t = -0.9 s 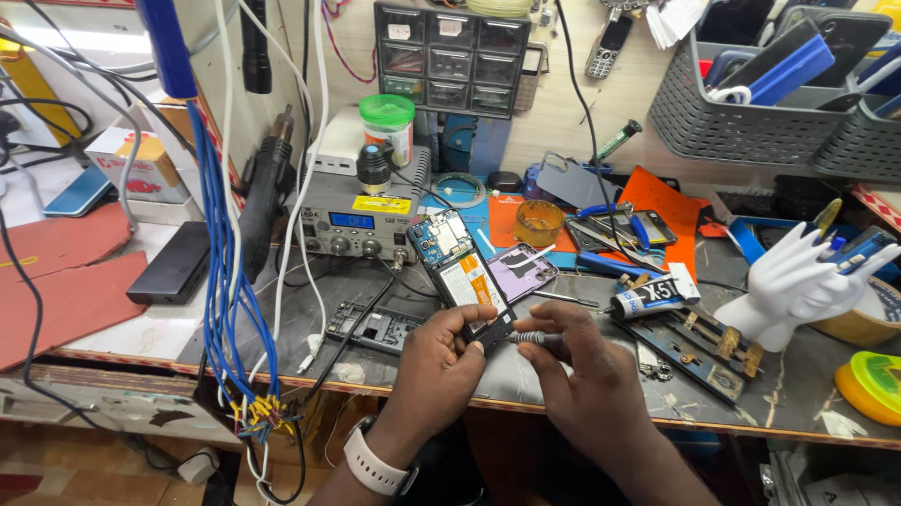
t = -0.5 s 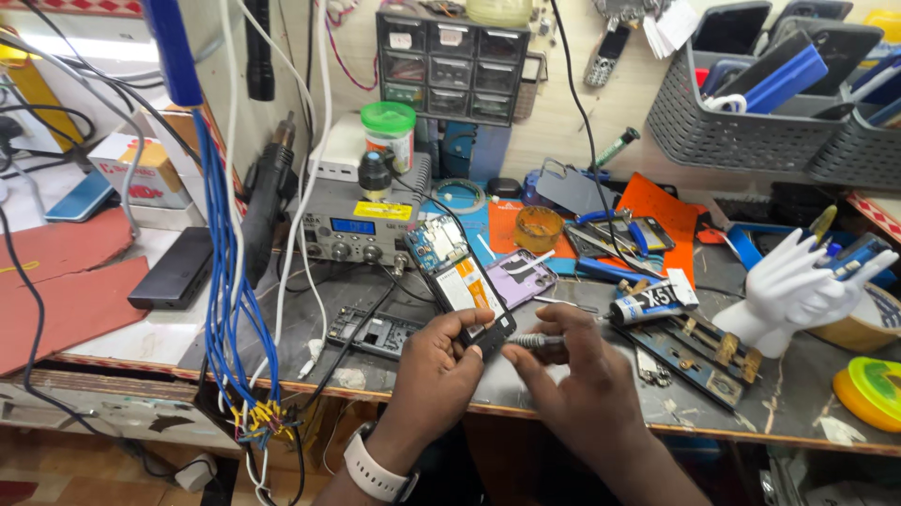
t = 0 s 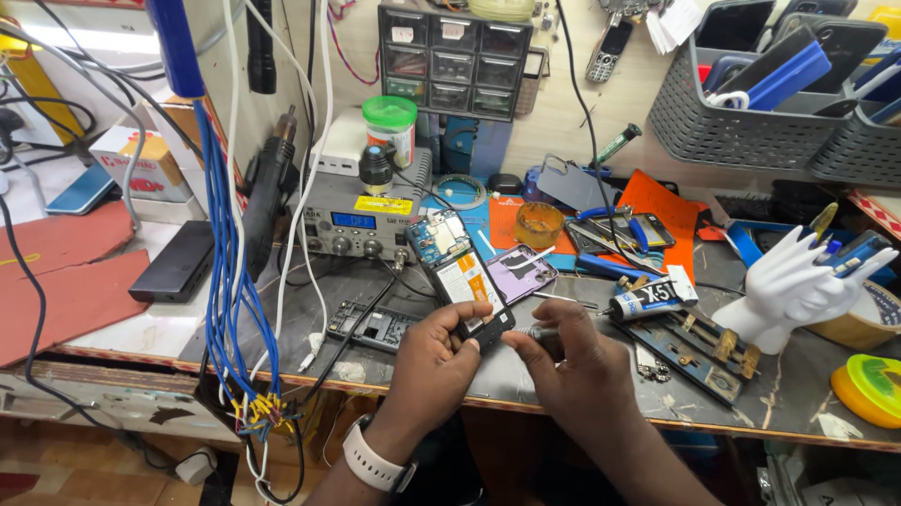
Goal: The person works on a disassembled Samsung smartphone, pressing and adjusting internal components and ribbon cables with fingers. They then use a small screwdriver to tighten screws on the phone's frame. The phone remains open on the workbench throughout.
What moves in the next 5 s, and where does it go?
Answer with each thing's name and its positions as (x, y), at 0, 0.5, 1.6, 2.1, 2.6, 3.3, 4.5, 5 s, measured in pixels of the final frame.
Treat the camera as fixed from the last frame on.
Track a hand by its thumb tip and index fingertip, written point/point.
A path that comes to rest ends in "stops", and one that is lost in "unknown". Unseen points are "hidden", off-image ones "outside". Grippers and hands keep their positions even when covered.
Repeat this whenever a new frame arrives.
small gray precision screwdriver: (543, 336) (591, 274) (567, 335) (564, 336) (564, 337) (558, 337) (536, 348) (519, 339)
left hand: (476, 346)/(490, 313) (469, 346)/(480, 320) (497, 337)/(491, 324) (494, 337)/(493, 331) (497, 337)/(494, 325) (494, 351)/(496, 307) (472, 348)/(494, 302) (468, 348)/(481, 295)
right hand: (511, 341)/(543, 309) (577, 278)/(594, 264) (561, 346)/(579, 323) (558, 350)/(573, 324) (561, 350)/(576, 325) (555, 351)/(569, 324) (509, 356)/(532, 331) (499, 351)/(519, 319)

